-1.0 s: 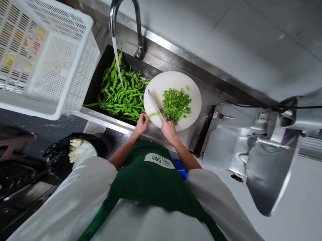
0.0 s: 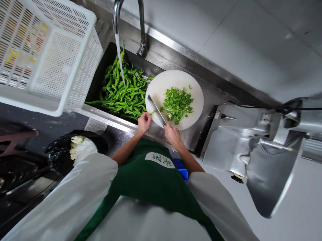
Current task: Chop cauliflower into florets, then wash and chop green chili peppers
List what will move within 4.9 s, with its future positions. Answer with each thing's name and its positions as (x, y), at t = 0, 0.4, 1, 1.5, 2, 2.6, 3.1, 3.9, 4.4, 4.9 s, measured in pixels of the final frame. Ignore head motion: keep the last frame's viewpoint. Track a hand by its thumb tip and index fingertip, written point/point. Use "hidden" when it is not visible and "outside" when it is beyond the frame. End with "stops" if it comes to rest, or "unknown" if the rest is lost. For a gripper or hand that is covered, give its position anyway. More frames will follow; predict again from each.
steel cleaver with black handle: (157, 111) (167, 112) (177, 110) (189, 108) (197, 108) (213, 101) (218, 101) (222, 103) (209, 117) (193, 121)
left hand: (151, 116)/(150, 116) (154, 116)/(153, 112) (155, 110)/(155, 108) (176, 118)/(167, 99) (168, 109)/(164, 102) (176, 106)/(187, 113) (179, 108)/(192, 117) (179, 113)/(193, 119) (167, 111)/(165, 107) (191, 120)/(186, 106)
right hand: (166, 127)/(168, 127) (174, 129)/(175, 129) (178, 124)/(179, 127) (188, 126)/(189, 128) (194, 127)/(194, 130) (204, 127)/(203, 130) (207, 128)/(205, 130) (211, 131)/(206, 134) (203, 129)/(203, 132) (189, 131)/(189, 134)

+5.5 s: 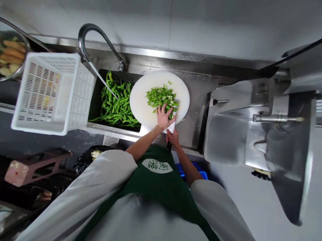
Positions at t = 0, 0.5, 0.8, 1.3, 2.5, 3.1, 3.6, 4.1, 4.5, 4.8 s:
steel cleaver with black handle: (171, 125) (137, 110) (66, 109) (43, 108) (182, 115) (166, 114) (118, 102) (49, 102) (150, 105) (180, 96)
pile of chopped green chili: (163, 100) (135, 94) (70, 92) (60, 109) stops
left hand: (176, 116)/(172, 109) (137, 106)/(133, 97) (63, 97)/(57, 92) (49, 102)/(53, 95) (154, 114)/(155, 96) (171, 110)/(171, 103) (116, 100)/(111, 88) (47, 103)/(51, 101) (80, 100)/(86, 100) (141, 98)/(141, 91)
right hand: (166, 129)/(169, 132) (131, 124)/(137, 126) (67, 118)/(75, 117) (54, 115)/(54, 114) (177, 124)/(180, 129) (161, 122)/(162, 126) (118, 121)/(123, 124) (61, 113)/(63, 114) (148, 123)/(150, 124) (178, 107)/(182, 107)

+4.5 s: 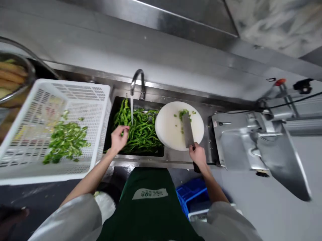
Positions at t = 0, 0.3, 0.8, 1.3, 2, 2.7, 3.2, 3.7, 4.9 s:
steel cleaver with black handle: (188, 131) (203, 121) (198, 122) (194, 129) (127, 134) (177, 127) (180, 129) (182, 130) (184, 133)
left hand: (125, 130)/(129, 129) (172, 124)/(169, 117) (184, 111)/(183, 108) (191, 134)/(192, 124) (126, 126)/(120, 117) (142, 142)/(139, 135) (147, 150)/(140, 137) (142, 147)/(140, 137) (137, 121)/(135, 119)
right hand: (191, 146)/(190, 148) (205, 130)/(205, 129) (202, 134)/(201, 137) (193, 139)/(194, 143) (133, 149)/(138, 149) (182, 146)/(185, 144) unknown

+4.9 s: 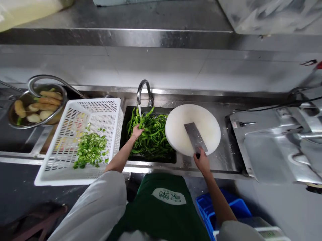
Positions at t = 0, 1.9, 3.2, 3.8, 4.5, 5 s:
steel cleaver with black handle: (196, 138) (196, 137) (209, 133) (219, 131) stops
bunch of long green chili peppers: (140, 122) hidden (184, 125) (193, 127) (194, 131) (191, 132)
right hand: (195, 154)/(198, 147) (195, 154)/(199, 148) (210, 151)/(210, 145) (222, 148)/(219, 142) stops

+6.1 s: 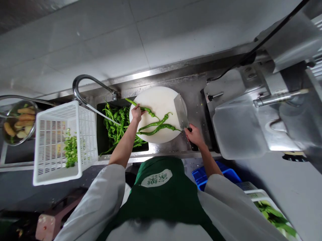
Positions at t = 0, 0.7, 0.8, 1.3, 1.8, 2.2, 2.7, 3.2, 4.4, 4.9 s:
steel cleaver with black handle: (181, 112) (184, 113) (184, 113) (179, 123) (175, 122) (172, 119) (173, 115) (167, 112) (187, 118) (178, 119)
green chili stem ends: hidden hidden hidden hidden hidden hidden hidden (170, 108) (139, 115) hidden
left hand: (140, 103)/(137, 101) (168, 129)/(168, 125) (169, 126)/(168, 124) (167, 122)/(165, 116) (167, 121)/(165, 117) (161, 117)/(160, 114) (156, 113)/(158, 112) (157, 113)/(159, 113) (143, 118)/(140, 113) unknown
right hand: (184, 128)/(184, 129) (187, 127)/(188, 128) (189, 128)/(189, 129) (190, 143)/(190, 144) (188, 137)/(189, 138) (183, 131)/(185, 133) (181, 130)/(182, 131) (179, 126)/(179, 126) (195, 135)/(195, 137) unknown

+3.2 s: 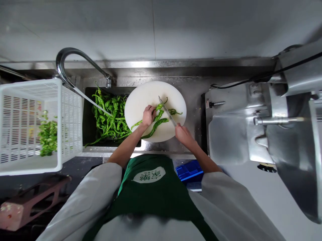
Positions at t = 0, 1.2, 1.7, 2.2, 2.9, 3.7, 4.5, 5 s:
steel cleaver with black handle: (168, 112) (186, 122) (177, 122) (167, 122) (171, 122) (175, 122) (184, 122) (179, 128)
bunch of long green chili peppers: (150, 120) (153, 125) (153, 125) (147, 126) (151, 119) (153, 117) (153, 123) (152, 123)
green chili stem ends: (170, 108) (138, 112) hidden hidden hidden hidden hidden hidden
left hand: (156, 111)/(158, 111) (142, 116)/(138, 110) unknown
right hand: (177, 129)/(177, 128) (191, 140)/(191, 141) unknown

